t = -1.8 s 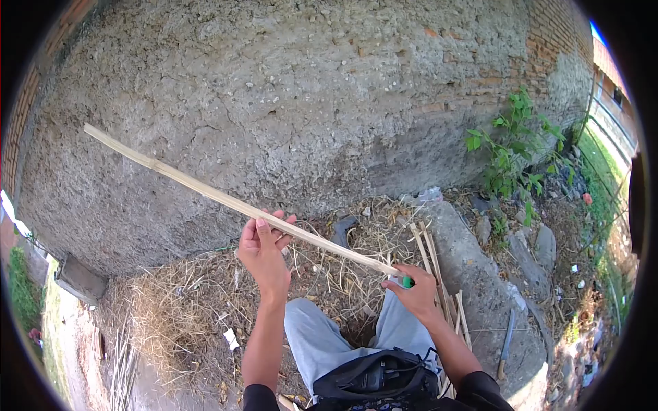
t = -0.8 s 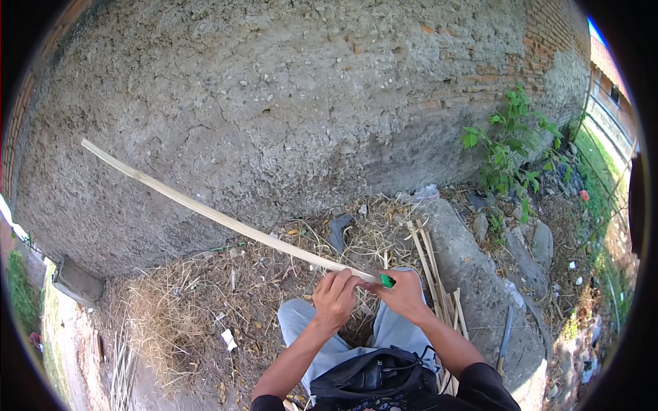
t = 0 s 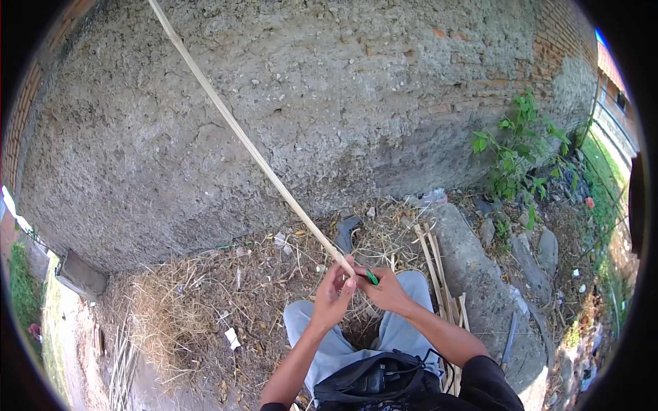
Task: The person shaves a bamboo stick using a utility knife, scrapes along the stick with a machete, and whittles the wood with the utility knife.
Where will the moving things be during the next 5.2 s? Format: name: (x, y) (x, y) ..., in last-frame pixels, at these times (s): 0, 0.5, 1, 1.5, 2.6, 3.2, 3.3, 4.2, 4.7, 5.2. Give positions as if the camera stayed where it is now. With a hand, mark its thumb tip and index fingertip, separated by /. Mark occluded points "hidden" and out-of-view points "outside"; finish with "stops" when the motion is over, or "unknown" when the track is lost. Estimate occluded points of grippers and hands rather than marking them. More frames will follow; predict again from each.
long pale bamboo strip: (257, 156) (327, 153) (367, 199) (374, 213) (386, 260) (371, 257) (370, 257) (366, 264) (365, 262) (371, 272)
green utility knife: (373, 278) (397, 270) (373, 295) (379, 281) (437, 217) (413, 224) (409, 228) (387, 303) (386, 294) (420, 236)
left hand: (357, 280)/(350, 258) (318, 296)/(320, 296) (338, 311)/(336, 314) (350, 308)/(344, 311) (312, 362)/(311, 360) (285, 372)/(285, 366) (285, 371)/(286, 367) (347, 317)/(352, 330) (351, 318)/(353, 332) (330, 333)/(337, 347)
right hand: (354, 280)/(350, 273) (377, 268)/(379, 269) (362, 296)/(366, 293) (368, 284)/(370, 281) (431, 215)/(437, 212) (398, 224)/(400, 227) (395, 227)/(396, 229) (371, 302)/(375, 300) (373, 295)/(374, 292) (412, 235)/(418, 239)

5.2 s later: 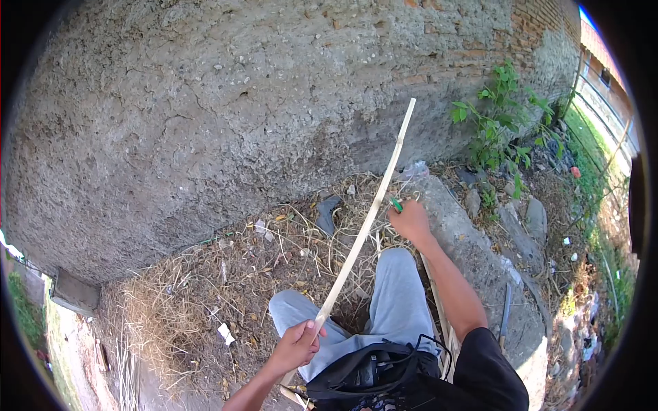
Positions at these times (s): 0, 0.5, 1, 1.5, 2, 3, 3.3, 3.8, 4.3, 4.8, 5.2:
long pale bamboo strip: (353, 255) (338, 240) (340, 266) (346, 243) (355, 239) (350, 231) (365, 255) (347, 260) (343, 259) (331, 277) (319, 298)
green utility knife: (403, 212) (358, 271) (402, 197) (359, 286) (384, 265) (375, 220) (410, 189) (396, 194) (374, 240) (357, 268) (363, 266)
left hand: (315, 324)/(324, 338) (322, 313)/(321, 318) (300, 346)/(302, 353) (310, 318)/(314, 317) (325, 319)/(328, 319) (339, 305)/(334, 300) (332, 344)/(329, 337) (302, 354)/(305, 350) (288, 351)/(290, 355) (329, 287)/(334, 292) (317, 301)/(319, 308)
right hand: (394, 212)/(401, 214) (347, 274)/(350, 274) (394, 196)/(400, 196) (344, 288)/(350, 288) (372, 266)/(377, 263) (370, 220)/(373, 219) (403, 188)/(407, 188) (392, 194)/(395, 196) (363, 228)/(354, 227) (338, 259)/(333, 263) (344, 268)/(348, 249)

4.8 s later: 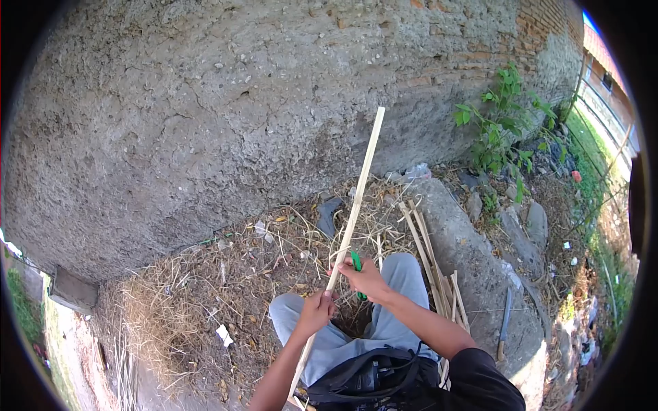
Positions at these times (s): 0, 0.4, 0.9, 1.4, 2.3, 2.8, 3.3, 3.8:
long pale bamboo strip: (332, 283) (319, 303) (324, 310) (329, 313) (317, 313) (330, 317) (325, 312) (318, 318)
green utility knife: (359, 274) (365, 271) (363, 273) (370, 261) (355, 280) (368, 256) (366, 254) (377, 231)
left hand: (330, 293)/(336, 298) (318, 307)/(320, 313) (320, 319)/(325, 326) (321, 325)/(326, 336) (314, 323)/(318, 332) (325, 329)/(328, 338) (324, 322)/(326, 330) (313, 332)/(320, 341)
right hand: (341, 265)/(335, 269) (346, 273)/(350, 253) (348, 270)/(352, 251) (359, 249)/(354, 247) (346, 283)/(346, 281) (359, 255)/(362, 256) (357, 253)/(362, 254) (373, 231)/(373, 232)

